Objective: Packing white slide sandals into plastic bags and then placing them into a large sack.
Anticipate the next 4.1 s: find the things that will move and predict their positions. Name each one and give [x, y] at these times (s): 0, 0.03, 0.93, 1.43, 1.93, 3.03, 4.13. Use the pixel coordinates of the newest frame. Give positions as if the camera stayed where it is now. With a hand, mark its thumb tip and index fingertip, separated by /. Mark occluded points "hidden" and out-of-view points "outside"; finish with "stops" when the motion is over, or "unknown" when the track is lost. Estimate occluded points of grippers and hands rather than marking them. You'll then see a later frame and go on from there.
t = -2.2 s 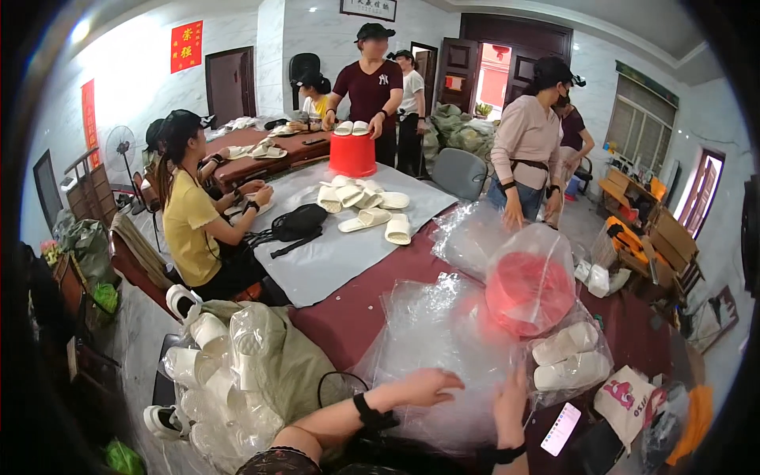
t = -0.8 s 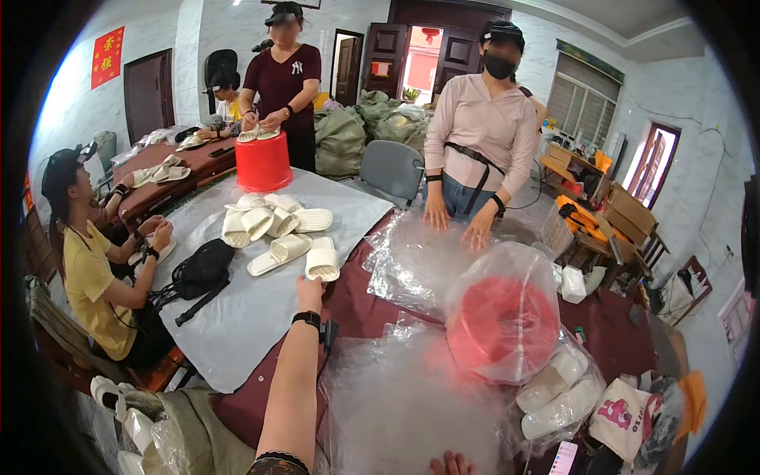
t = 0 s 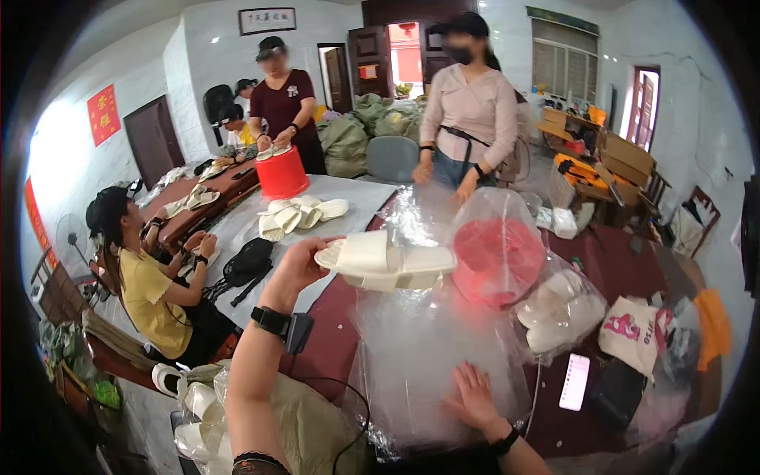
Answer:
white slide sandal: [382, 258] [394, 268] [539, 370] [505, 348] [445, 374] [425, 379] [454, 366]
white slide sandal: [392, 278] [399, 284] [437, 371] [491, 380] [484, 360] [475, 356] [483, 355]
left hand: [321, 247]/[339, 241] [328, 249]/[347, 244] [433, 323]/[445, 328] [448, 334]/[443, 317] [430, 348]/[432, 347] [440, 358]/[437, 340] [446, 375]/[421, 342]
right hand: [448, 400]/[461, 374] [452, 395]/[464, 369] [531, 385]/[539, 370] [495, 383]/[499, 370] [480, 387]/[494, 366] [481, 376]/[484, 367] [457, 353]/[469, 356]

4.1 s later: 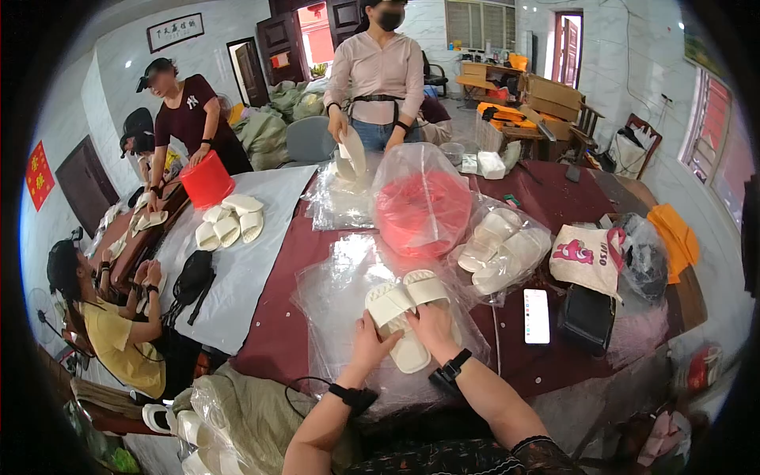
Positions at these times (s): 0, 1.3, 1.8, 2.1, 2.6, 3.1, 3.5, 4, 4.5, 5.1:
white slide sandal: [395, 325] [446, 367] [419, 390] [441, 378] [444, 371] [451, 367] [415, 381] [479, 354] [425, 400] [425, 399]
white slide sandal: [432, 309] [479, 340] [447, 352] [472, 346] [477, 341] [483, 327] [445, 343] [514, 322] [448, 358] [451, 361]
clear plastic bag: [374, 327] [374, 327] [374, 327] [374, 327] [374, 327] [377, 320] [381, 323] [380, 324] [384, 320] [388, 320]
left hand: [401, 337]/[368, 311] [393, 369]/[395, 345] [383, 356]/[389, 341] [396, 377]/[395, 345] [400, 382]/[401, 363] [400, 371]/[405, 356] [402, 372]/[401, 354] [375, 338]/[391, 333] [410, 377]/[415, 355] [388, 347]/[403, 343]
right hand: [405, 313]/[419, 313] [465, 357]/[472, 356] [439, 384]/[445, 376] [459, 373]/[463, 365] [460, 364]/[467, 360] [470, 367]/[471, 355] [438, 376]/[437, 363] [503, 350]/[504, 342] [448, 399]/[452, 389] [442, 393]/[444, 384]

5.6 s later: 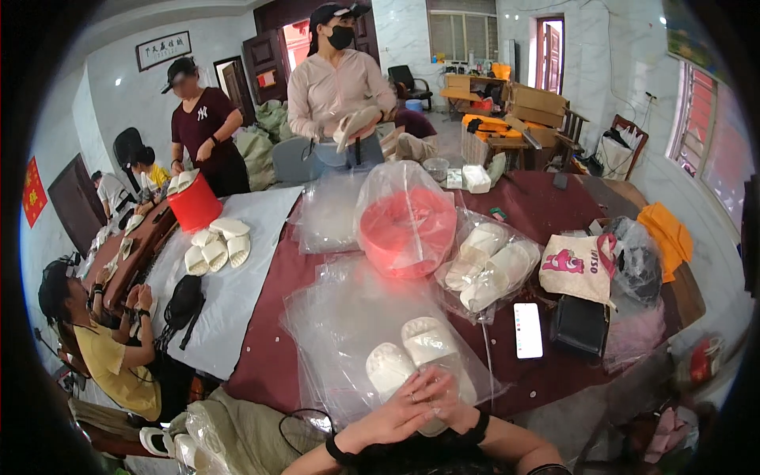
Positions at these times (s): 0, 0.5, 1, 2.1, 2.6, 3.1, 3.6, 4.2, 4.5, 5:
white slide sandal: [399, 382] [367, 343] [367, 343] [367, 343] [367, 343] [360, 340] [365, 338] [373, 345] [405, 325] [474, 261]
white slide sandal: [437, 357] [408, 329] [408, 329] [408, 329] [408, 329] [400, 329] [403, 335] [396, 336] [436, 294] [504, 275]
clear plastic bag: [386, 350] [392, 343] [393, 350] [378, 349] [376, 351] [378, 343] [381, 349] [383, 360] [418, 344] [490, 275]
left hand: [430, 415]/[451, 400] [396, 417]/[406, 384] [383, 396]/[357, 359] [365, 384]/[346, 354] [362, 378]/[346, 348] [364, 378]/[335, 344] [350, 360]/[338, 340] [348, 378]/[344, 330] [368, 364]/[358, 325] [394, 393]/[384, 364]
right hand: [410, 390]/[413, 375] [399, 390]/[395, 374] [443, 346]/[462, 320] [440, 296]/[455, 262] [441, 314]/[453, 283] [398, 349]/[429, 310] [413, 338]/[415, 340] [409, 365]/[390, 375] [448, 339]/[440, 327] [493, 263]/[501, 259]

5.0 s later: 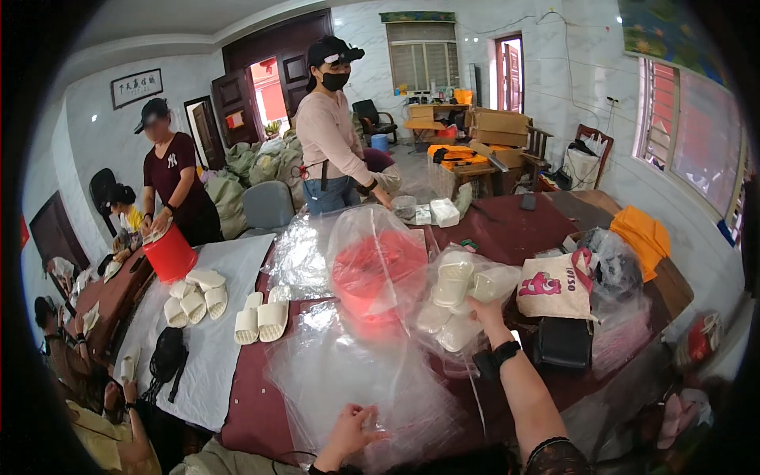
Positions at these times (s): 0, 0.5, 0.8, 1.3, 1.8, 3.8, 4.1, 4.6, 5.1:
white slide sandal: [248, 318] [248, 318] [248, 318] [244, 319] [240, 337] [369, 395] [368, 398] [370, 394] [365, 391]
white slide sandal: [274, 315] [274, 315] [274, 315] [274, 315] [266, 337] [406, 371] stops
left hand: [383, 432]/[370, 406] [393, 438]/[387, 403] [345, 381]/[333, 353] [278, 323]/[256, 309] [276, 347]/[254, 340] [385, 423]/[360, 380] [386, 427]/[359, 383] [386, 423]/[358, 378] [382, 421]/[342, 392]
right hand: [465, 296]/[473, 291] [388, 413]/[385, 391] [400, 422]/[398, 396] [406, 429]/[405, 398] [404, 427]/[404, 396] [640, 467]/[637, 474] [644, 463]/[641, 469] [623, 445]/[617, 451] [376, 380]/[394, 368]

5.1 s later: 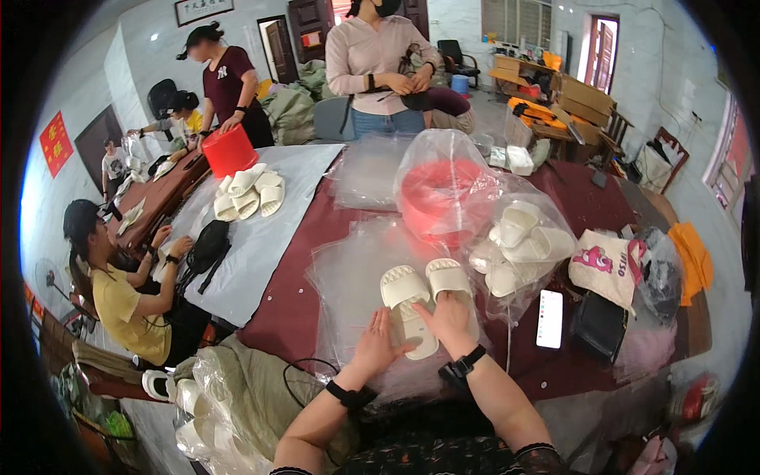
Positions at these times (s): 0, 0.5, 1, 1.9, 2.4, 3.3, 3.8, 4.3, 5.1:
white slide sandal: [408, 311] [466, 334] [451, 369] [446, 379] [425, 377] [435, 389] [436, 386] [430, 394] [422, 409]
white slide sandal: [452, 299] [500, 317] [486, 346] [477, 346] [459, 336] [466, 353] [465, 354] [460, 352] [447, 369]
left hand: [414, 347]/[384, 308] [399, 346]/[380, 318] [412, 357]/[414, 329] [405, 335]/[411, 317] [414, 359]/[416, 337] [384, 325]/[396, 329] [398, 343]/[399, 325] [415, 363]/[422, 340] [408, 334]/[417, 334]
right hand: [421, 303]/[441, 296] [482, 323]/[488, 327] [470, 360]/[475, 357] [462, 369]/[472, 368] [450, 364]/[452, 358] [454, 381]/[459, 371] [447, 378]/[456, 376] [456, 387]/[455, 369] [436, 402]/[439, 389]

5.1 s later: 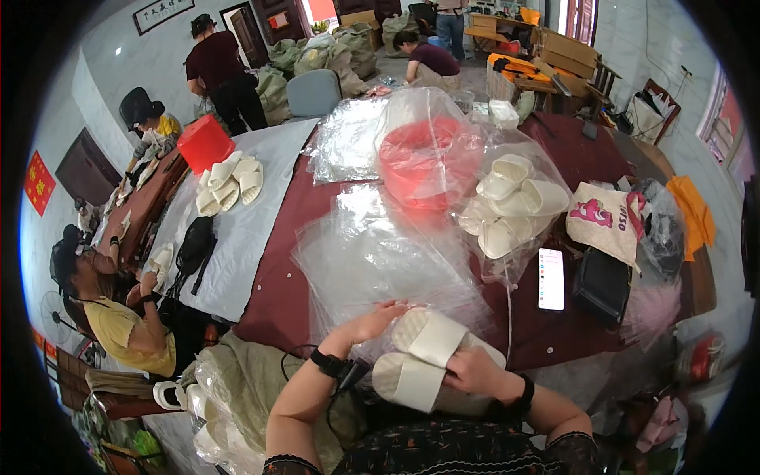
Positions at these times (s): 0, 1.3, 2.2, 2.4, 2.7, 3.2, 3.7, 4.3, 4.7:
white slide sandal: [502, 179] [502, 179] [502, 179] [502, 179] [502, 179] [490, 187] [376, 265] [370, 264] [348, 260]
white slide sandal: [532, 199] [532, 199] [532, 199] [532, 199] [532, 199] [513, 191] [432, 257] [426, 254] [402, 249]
clear plastic bag: [517, 198] [517, 198] [512, 195] [520, 197] [520, 197] [509, 164] [403, 284] [399, 278] [375, 276]
white slide sandal: [425, 386] [383, 271] [383, 271] [383, 271] [383, 271] [383, 271] hidden hidden hidden
white slide sandal: [446, 342] [424, 261] [423, 264] [423, 264] [423, 264] [423, 264] [423, 264] [423, 264] hidden
clear plastic bag: [389, 285] [401, 281] [404, 284] [406, 284] [406, 284] [406, 284] hidden hidden hidden
left hand: [403, 308]/[412, 306] [424, 366]/[433, 323] [382, 329]/[356, 293] [384, 327]/[358, 293] [384, 328]/[359, 293] [376, 318]/[355, 299] [338, 294]/[375, 306] [369, 328]/[380, 325] [356, 327]/[371, 323]
right hand: [439, 378]/[440, 363] [410, 330]/[407, 300] [468, 188]/[492, 133] [477, 274]/[486, 208] [496, 242]/[494, 221] [529, 147]/[525, 147] [420, 333]/[405, 321] [401, 340]/[390, 335] [444, 304]/[440, 282]

